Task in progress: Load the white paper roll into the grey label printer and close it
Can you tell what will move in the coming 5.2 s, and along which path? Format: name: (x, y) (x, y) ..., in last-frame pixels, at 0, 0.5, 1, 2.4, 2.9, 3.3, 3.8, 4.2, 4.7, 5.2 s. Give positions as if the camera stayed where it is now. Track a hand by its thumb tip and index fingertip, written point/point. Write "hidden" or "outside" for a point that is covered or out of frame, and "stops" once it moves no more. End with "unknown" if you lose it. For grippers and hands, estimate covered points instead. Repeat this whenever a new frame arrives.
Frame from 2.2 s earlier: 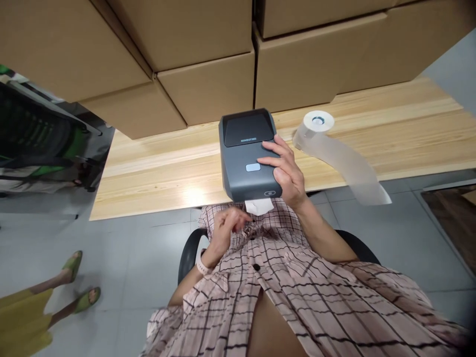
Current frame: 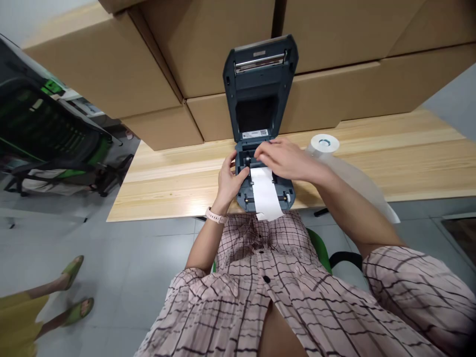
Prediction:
large white paper roll: (324, 147) (324, 147) (324, 147) (317, 137) (258, 164) stops
small white paper roll: (261, 173) (278, 173) (309, 163) (292, 155) stops
left hand: (249, 168)/(240, 152) (243, 170)/(241, 149) (242, 171)/(242, 152) (240, 170)/(236, 146) (240, 171)/(235, 145) (240, 171)/(238, 147) (240, 171)/(240, 151) (241, 168)/(240, 152) (262, 199)/(233, 176) (235, 195)/(215, 174)
right hand: (260, 156)/(256, 160) (278, 173)/(260, 171) (308, 171)/(314, 166) (299, 159)/(287, 138) (259, 179)/(253, 162) (256, 177)/(245, 161) (258, 219)/(248, 194) (256, 221)/(247, 194) (308, 113)/(294, 109) (329, 97)/(282, 95)

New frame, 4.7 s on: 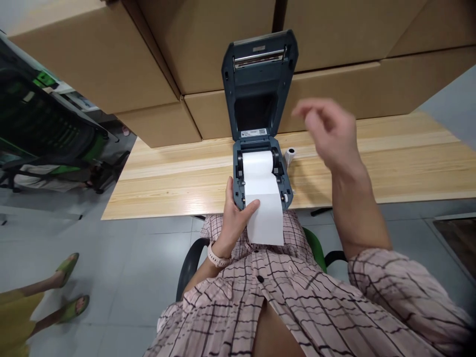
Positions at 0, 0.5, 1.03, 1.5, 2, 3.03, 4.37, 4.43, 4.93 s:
grey label printer: (257, 139) (262, 149) (262, 167) (261, 170) (261, 170) (262, 172) (257, 140) stops
left hand: (259, 199)/(231, 175) (233, 194)/(213, 173) (247, 187)/(228, 164) (239, 205)/(221, 188) (266, 235)/(266, 234) (239, 208)/(232, 183) (241, 173)/(236, 147) (241, 173)/(235, 146) (241, 174)/(235, 143)
right hand: (307, 112)/(294, 108) (329, 95)/(281, 93) (297, 200)/(276, 185) (293, 200)/(272, 188) (283, 200)/(265, 183) unknown

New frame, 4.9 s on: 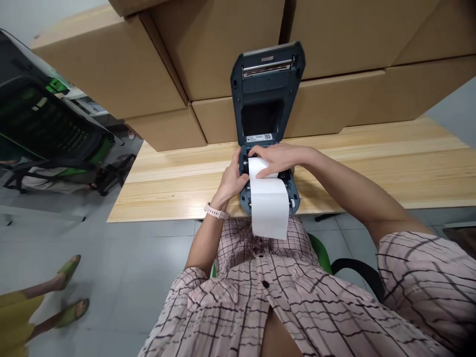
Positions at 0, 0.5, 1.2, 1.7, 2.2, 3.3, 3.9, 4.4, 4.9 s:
large white paper roll: (262, 168) (314, 157) (335, 153) stops
small white paper roll: (298, 158) (298, 158) (298, 158) (295, 160) hidden (261, 179) (263, 179) stops
right hand: (258, 177)/(251, 156) (319, 175)/(283, 135) (338, 155)/(334, 126) (289, 162)/(295, 143) unknown

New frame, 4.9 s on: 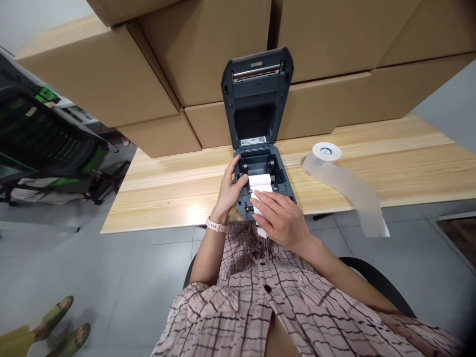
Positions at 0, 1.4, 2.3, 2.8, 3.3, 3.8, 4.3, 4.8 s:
grey label printer: (257, 147) (259, 149) (262, 177) (263, 178) (263, 178) (265, 173) (259, 149) (257, 147)
left hand: (248, 175)/(241, 155) (263, 212)/(232, 180) (256, 200)/(231, 174) (273, 222)/(278, 236) unknown
right hand: (253, 212)/(252, 201) (304, 52)/(264, 62) (286, 200)/(268, 190) (284, 200)/(269, 190) (276, 195)/(263, 190) (307, 193)/(299, 160) (294, 92)/(287, 64) (257, 170)/(253, 173)

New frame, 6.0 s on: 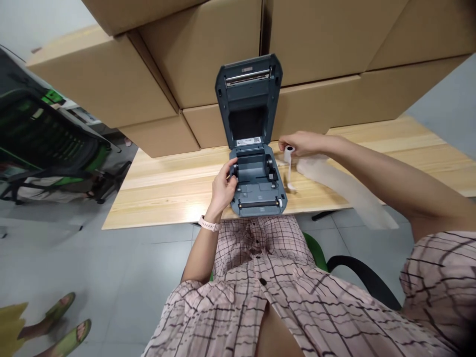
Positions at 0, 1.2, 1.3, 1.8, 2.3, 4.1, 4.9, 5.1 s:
grey label printer: (252, 148) (253, 147) (253, 148) (253, 148) (252, 147) (251, 147) (255, 175) (256, 176)
large white paper roll: (311, 162) (282, 152) (257, 162) (250, 171) (250, 169) (252, 169) hidden hidden
left hand: (236, 178)/(238, 159) (238, 175)/(234, 155) (238, 176)/(233, 153) (236, 177)/(233, 154) (234, 178)/(235, 157) (250, 208)/(227, 183) (241, 194)/(219, 173) (248, 195)/(226, 173)
right hand: (289, 157)/(283, 152) (278, 169)/(272, 151) (264, 179)/(254, 159) (254, 181)/(248, 168) (255, 213)/(247, 198) unknown

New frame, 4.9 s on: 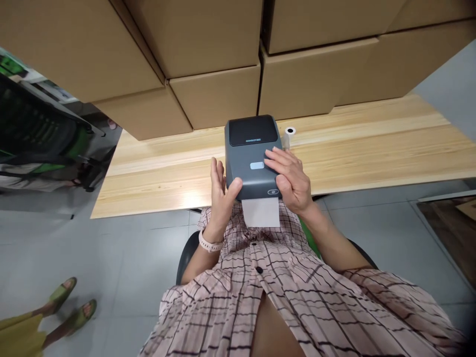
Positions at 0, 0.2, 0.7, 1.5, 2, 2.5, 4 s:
grey label printer: (254, 158) (255, 158) (254, 159) (254, 159) (255, 159) (257, 153) (252, 129)
left hand: (239, 178)/(214, 156) (247, 178)/(222, 156) (245, 205)/(228, 188) (226, 200)/(233, 215) (229, 186)/(224, 164) (209, 173)/(222, 150) (232, 163)/(227, 138)
right hand: (278, 176)/(261, 163) (279, 181)/(261, 165) (280, 180)/(261, 168) (257, 178)/(252, 173) (289, 184)/(281, 151) unknown

